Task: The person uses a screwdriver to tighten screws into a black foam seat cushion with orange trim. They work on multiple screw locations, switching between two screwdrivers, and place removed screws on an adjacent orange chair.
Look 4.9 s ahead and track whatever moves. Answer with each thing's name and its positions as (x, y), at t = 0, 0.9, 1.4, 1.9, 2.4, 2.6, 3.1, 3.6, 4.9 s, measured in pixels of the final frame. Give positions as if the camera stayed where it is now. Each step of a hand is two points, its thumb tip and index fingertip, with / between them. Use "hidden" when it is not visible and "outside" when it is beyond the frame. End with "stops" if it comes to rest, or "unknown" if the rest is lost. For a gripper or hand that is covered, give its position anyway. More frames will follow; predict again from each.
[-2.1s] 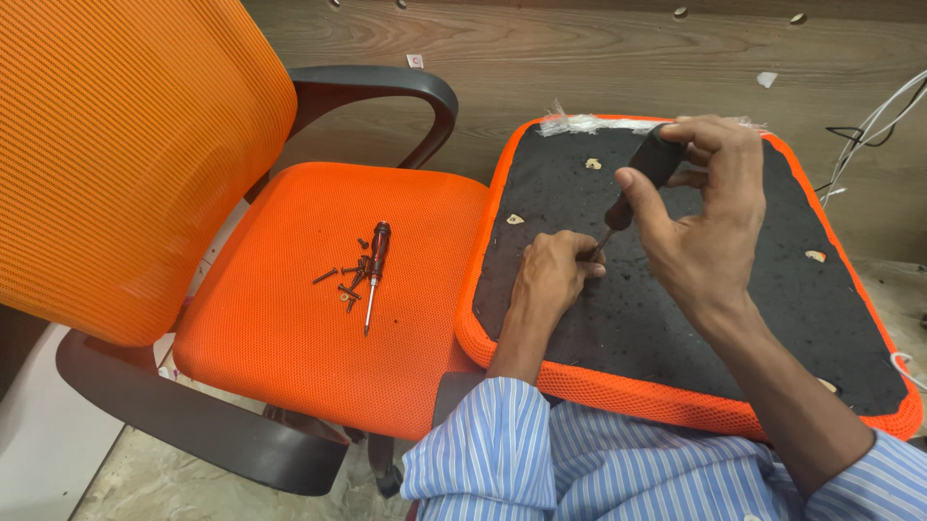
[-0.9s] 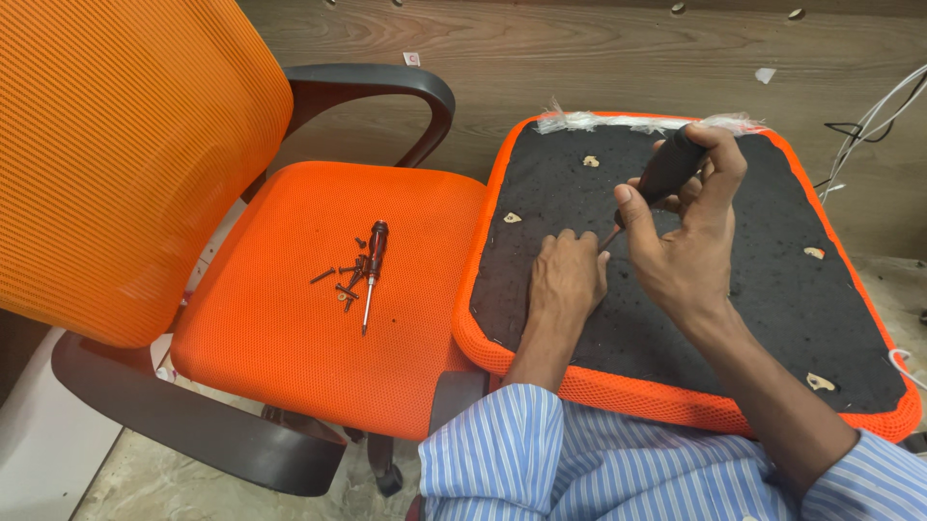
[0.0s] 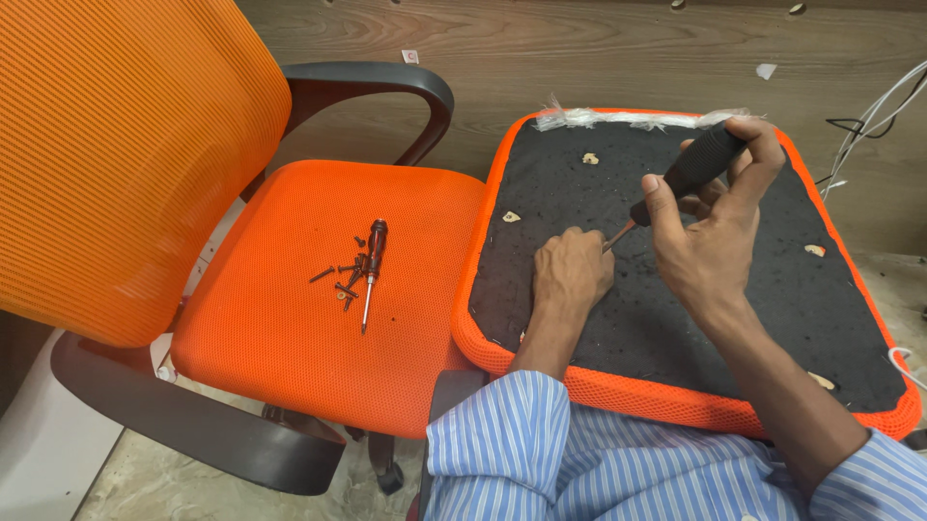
large black-handled screwdriver: (669, 188) (662, 193) (675, 197) (687, 217) (694, 208) (717, 210) (717, 207) (695, 210) (690, 198)
black seat cushion with orange trim: (675, 263) (674, 261) (674, 263) (694, 272) stops
left hand: (603, 250)/(593, 253) (604, 249)/(563, 224) (607, 255)/(555, 212) (611, 281)/(562, 233) (637, 281)/(620, 276) (625, 299)/(622, 283) (619, 296)/(623, 273) (620, 297)/(623, 279) (620, 294)/(615, 270)
right hand: (651, 180)/(734, 134) (643, 184)/(722, 138) (665, 190)/(752, 149) (688, 199)/(772, 157) (683, 200)/(791, 148) (716, 209)/(834, 163) (693, 212)/(829, 179) (655, 220)/(780, 171) (667, 203)/(777, 136)

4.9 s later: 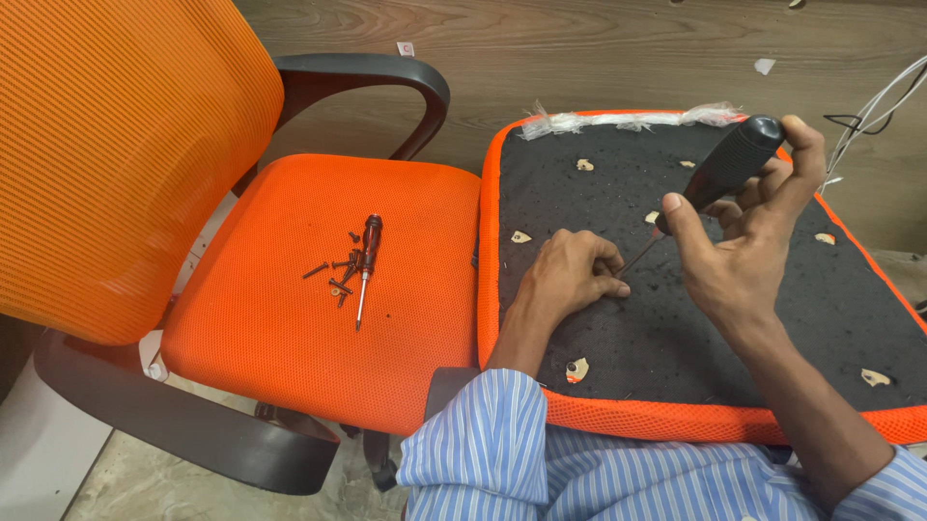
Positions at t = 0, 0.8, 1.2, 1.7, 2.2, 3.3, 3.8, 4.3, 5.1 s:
large black-handled screwdriver: (698, 195) (692, 195) (683, 208) (680, 200) (679, 197) (666, 201) (666, 205) (673, 193) (696, 206)
right hand: (674, 200)/(789, 134) (668, 219)/(682, 173) (634, 249)/(654, 201) (663, 230)/(666, 186) (663, 230)/(672, 189) (641, 243)/(658, 205) (639, 245)/(660, 217) (647, 237)/(663, 200) (640, 242)/(664, 198)

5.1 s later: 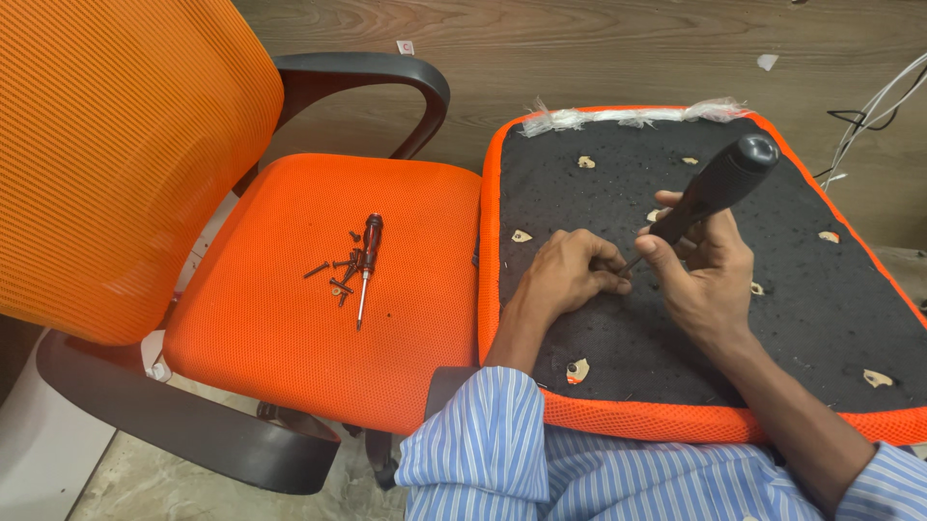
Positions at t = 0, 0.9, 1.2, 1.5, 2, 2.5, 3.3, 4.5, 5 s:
large black-handled screwdriver: (695, 204) (671, 197) (675, 193) (687, 199) (684, 189) stops
left hand: (625, 285)/(627, 268) (624, 299)/(617, 280) (628, 288)/(635, 272) (627, 291)/(622, 277) (624, 289)/(629, 275) (633, 294)/(621, 271) (636, 298)/(601, 289) (620, 292)/(622, 277) (618, 297)/(619, 279)
right hand: (640, 241)/(663, 197) (650, 235)/(663, 191) (659, 232)/(661, 187) (640, 240)/(663, 190) (658, 231)/(667, 186) (661, 234)/(669, 187) (651, 229)/(665, 188) (648, 238)/(672, 183) (659, 237)/(684, 182)

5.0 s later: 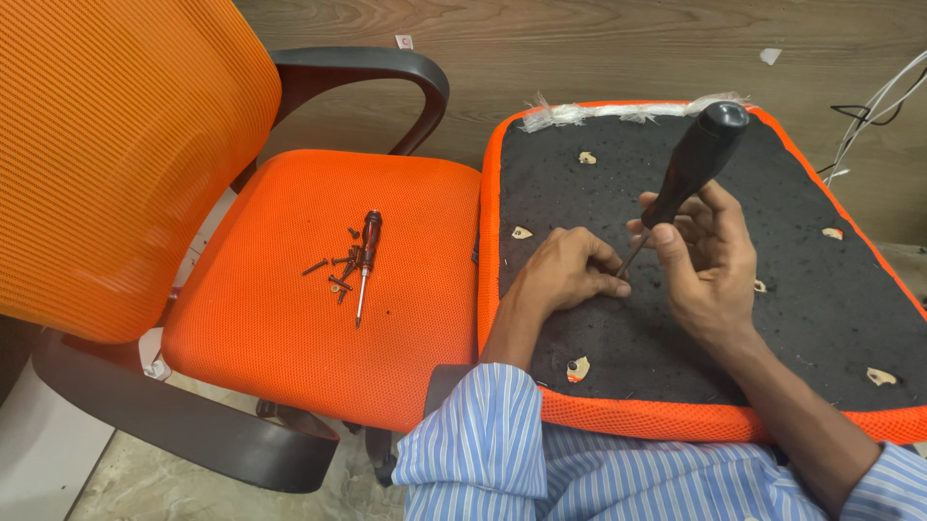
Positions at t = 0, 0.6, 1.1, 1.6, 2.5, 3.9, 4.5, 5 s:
large black-handled screwdriver: (679, 185) (680, 195) (687, 186) (704, 193) (691, 186) (703, 191) (697, 195) (704, 200)
left hand: (619, 294)/(620, 275) (630, 291)/(618, 275) (626, 291)/(635, 266) (627, 293)/(620, 272) (630, 300)/(619, 275) (626, 298)/(624, 268) (639, 301)/(627, 282) (623, 296)/(622, 272)
right hand: (660, 233)/(686, 178) (654, 237)/(667, 195) (672, 229)/(686, 175) (651, 230)/(686, 175) (665, 230)/(685, 175) (665, 229)/(694, 167) (654, 234)/(677, 182) (655, 235)/(681, 182)

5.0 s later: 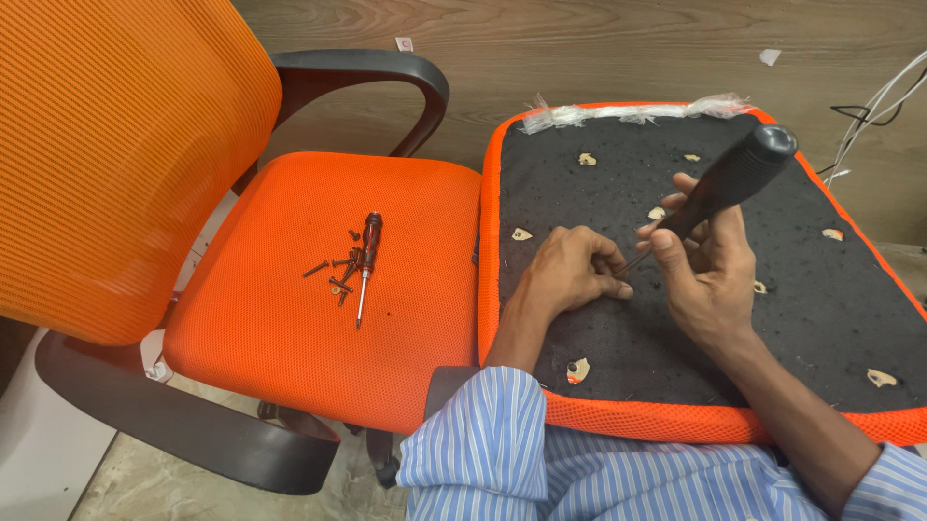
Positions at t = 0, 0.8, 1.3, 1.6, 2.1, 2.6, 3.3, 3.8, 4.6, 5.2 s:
large black-handled screwdriver: (704, 200) (695, 200) (690, 189) (685, 190) (679, 196) (695, 192) (685, 190) (687, 185) (696, 184) (695, 182)
right hand: (655, 235)/(681, 181) (648, 246)/(685, 182) (666, 233)/(679, 183) (654, 236)/(671, 191) (635, 245)/(673, 212) (650, 241)/(672, 196) (656, 235)/(685, 186) (654, 236)/(675, 192) (655, 233)/(690, 178) (663, 232)/(688, 176)

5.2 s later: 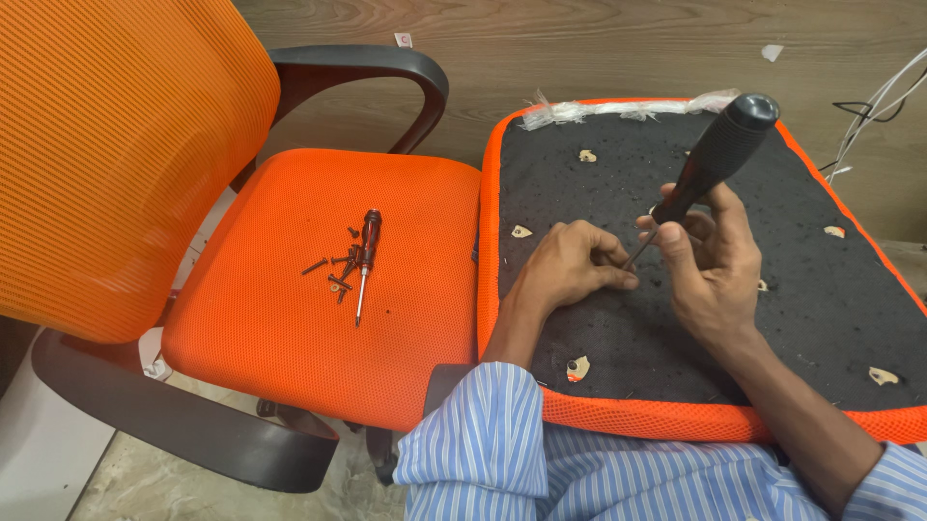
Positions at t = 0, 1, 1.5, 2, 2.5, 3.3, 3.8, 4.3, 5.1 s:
large black-handled screwdriver: (697, 179) (694, 182) (692, 192) (697, 184) (695, 180) (698, 175) (714, 185) stops
right hand: (665, 230)/(690, 173) (661, 229)/(680, 180) (643, 239)/(666, 192) (662, 230)/(680, 184) (661, 227)/(696, 175) (677, 221)/(693, 168) (667, 223)/(701, 164) (667, 225)/(692, 175) (666, 227)/(700, 168)

